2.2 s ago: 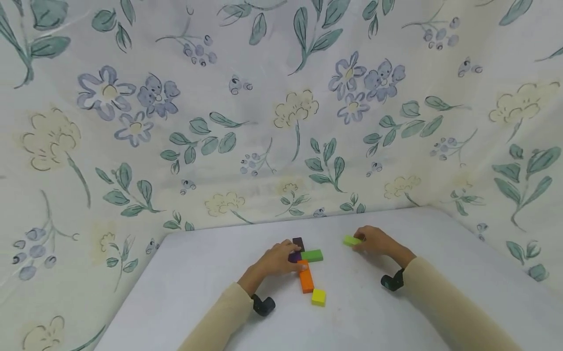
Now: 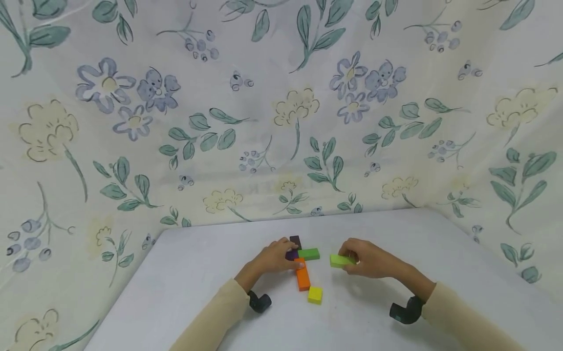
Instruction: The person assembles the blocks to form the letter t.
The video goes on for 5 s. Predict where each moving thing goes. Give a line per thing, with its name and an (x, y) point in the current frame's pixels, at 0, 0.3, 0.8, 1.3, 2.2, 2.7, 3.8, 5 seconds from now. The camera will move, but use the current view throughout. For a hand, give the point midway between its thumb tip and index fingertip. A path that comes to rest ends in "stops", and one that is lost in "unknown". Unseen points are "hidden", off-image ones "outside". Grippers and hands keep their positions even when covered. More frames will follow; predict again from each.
light green rectangular block: (342, 261) (343, 270) (341, 279) (339, 290) (337, 294) stops
right hand: (337, 264) (337, 272) (335, 281) (333, 294) (330, 298) stops

